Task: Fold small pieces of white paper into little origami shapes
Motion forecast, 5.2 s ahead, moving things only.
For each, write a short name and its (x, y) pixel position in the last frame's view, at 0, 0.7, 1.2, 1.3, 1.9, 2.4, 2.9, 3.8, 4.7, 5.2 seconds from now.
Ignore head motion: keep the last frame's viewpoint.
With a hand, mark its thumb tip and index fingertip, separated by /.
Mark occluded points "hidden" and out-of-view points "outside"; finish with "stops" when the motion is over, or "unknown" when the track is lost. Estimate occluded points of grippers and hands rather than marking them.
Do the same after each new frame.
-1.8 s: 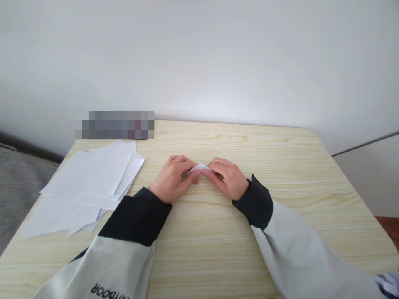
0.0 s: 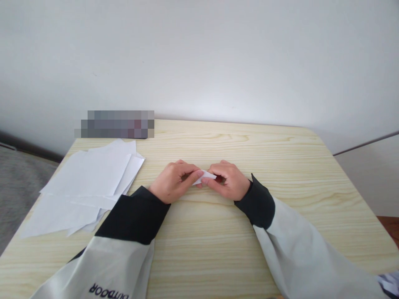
small folded white paper origami boat: (204, 176) (204, 172) (204, 170) (204, 170) (203, 176) (203, 176) (204, 168) (200, 163) (202, 165) (203, 169)
left hand: (204, 173)/(202, 184) (205, 174)/(205, 179) (204, 174)/(201, 185) (204, 174)/(198, 188) (204, 170)/(200, 181) (203, 172)/(202, 178) (205, 177)/(207, 160) (203, 172)/(202, 156) (202, 172)/(205, 160) (199, 171)/(205, 164)
right hand: (202, 181)/(210, 185) (208, 170)/(212, 183) (208, 168)/(211, 180) (207, 169)/(212, 181) (206, 173)/(211, 186) (204, 178)/(209, 186) (210, 167)/(209, 178) (207, 169)/(204, 164) (213, 167)/(206, 162) (209, 169)/(207, 168)

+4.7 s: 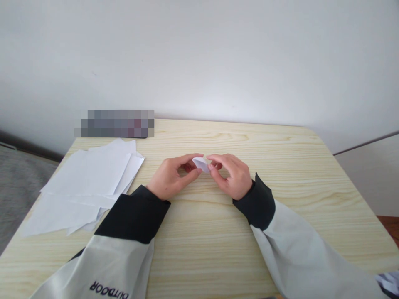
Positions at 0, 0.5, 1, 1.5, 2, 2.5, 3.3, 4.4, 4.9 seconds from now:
left hand: (202, 171)/(205, 159) (199, 170)/(204, 164) (199, 169)/(203, 162) (200, 170)/(203, 158) (201, 163)/(204, 157) (204, 166)/(205, 160) (204, 164)/(203, 165) (206, 173)/(203, 173) (206, 169)/(204, 176)
right hand: (212, 167)/(206, 161) (209, 168)/(207, 167) (206, 170)/(207, 168) (213, 167)/(205, 168) (215, 167)/(206, 170) (208, 165)/(208, 164) (207, 165)/(207, 166) stops

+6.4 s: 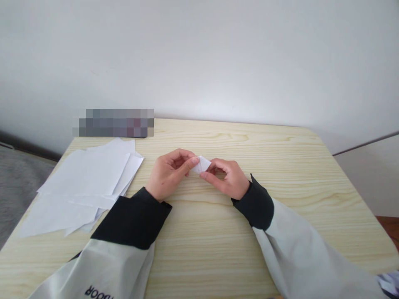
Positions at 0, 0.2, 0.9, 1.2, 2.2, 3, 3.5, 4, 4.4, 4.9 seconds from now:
left hand: (201, 161)/(197, 163) (204, 164)/(202, 160) (205, 167)/(202, 166) (206, 169)/(202, 168) (202, 166)/(201, 168) (194, 156)/(191, 152) (198, 163)/(188, 163) (199, 166)/(189, 166) stops
right hand: (201, 176)/(206, 178) (201, 175)/(207, 182) (203, 171)/(208, 178) (203, 173)/(206, 180) (209, 165)/(210, 168) (219, 157)/(218, 157) (216, 159)/(214, 160) (209, 168)/(205, 166) (208, 164)/(210, 165) (208, 166)/(205, 160)

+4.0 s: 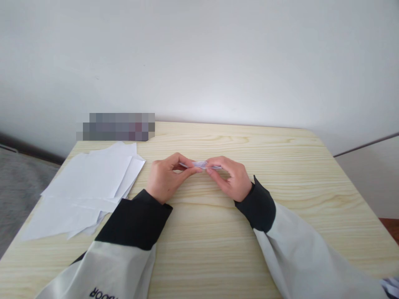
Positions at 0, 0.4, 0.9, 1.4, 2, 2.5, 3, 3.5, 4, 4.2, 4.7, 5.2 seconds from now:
small folded white paper origami boat: (201, 165) (203, 166) (203, 167) (202, 169) stops
left hand: (201, 169)/(191, 169) (201, 168)/(191, 168) (202, 170)/(191, 167) (198, 170)/(198, 167) (196, 168)/(195, 173) (199, 175)/(200, 171) (201, 174)/(203, 170) (201, 170)/(195, 173) (203, 175)/(200, 178) (202, 173)/(192, 177) (200, 175)/(200, 168) (200, 174)/(200, 171)

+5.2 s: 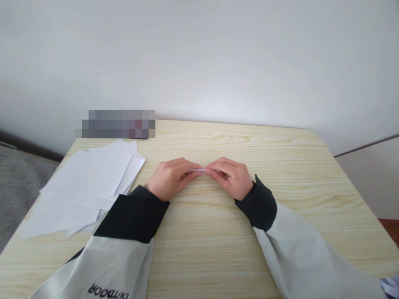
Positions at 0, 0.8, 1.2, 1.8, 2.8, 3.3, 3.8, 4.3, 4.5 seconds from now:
left hand: (200, 172)/(201, 170) (195, 171)/(196, 172) (197, 170)/(195, 170) (199, 174)/(197, 169) (201, 175)/(200, 171) (198, 175)/(200, 171) (197, 173)/(198, 165) (193, 169)/(193, 164) (194, 170)/(193, 165)
right hand: (208, 172)/(204, 172) (210, 173)/(206, 175) (210, 174)/(207, 175) (210, 173)/(207, 171) (207, 173)/(206, 173) (207, 177)/(204, 168) (213, 174)/(213, 170) (219, 169)/(212, 170) (218, 168)/(212, 170)

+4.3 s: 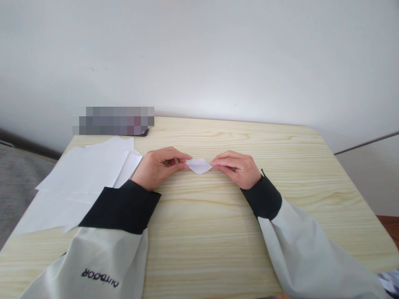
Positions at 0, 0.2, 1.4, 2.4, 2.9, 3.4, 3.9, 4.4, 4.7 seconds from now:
small folded white paper origami boat: (199, 166) (200, 167) (197, 166) (200, 170) (203, 169) (203, 168) (202, 165) (207, 162) (205, 163)
left hand: (191, 165)/(191, 160) (192, 167)/(191, 162) (194, 169)/(197, 170) (203, 176)/(201, 165) (200, 173)/(199, 168) (201, 172)/(199, 168) (198, 169)/(199, 161) (194, 162)/(193, 161) (192, 160)/(196, 162)
right hand: (217, 166)/(210, 167) (216, 164)/(210, 166) (212, 167)/(208, 168) (207, 173)/(204, 173) (208, 173)/(206, 172) (207, 174)/(204, 171) (209, 169)/(207, 165) (217, 167)/(214, 161) (219, 164)/(211, 161)

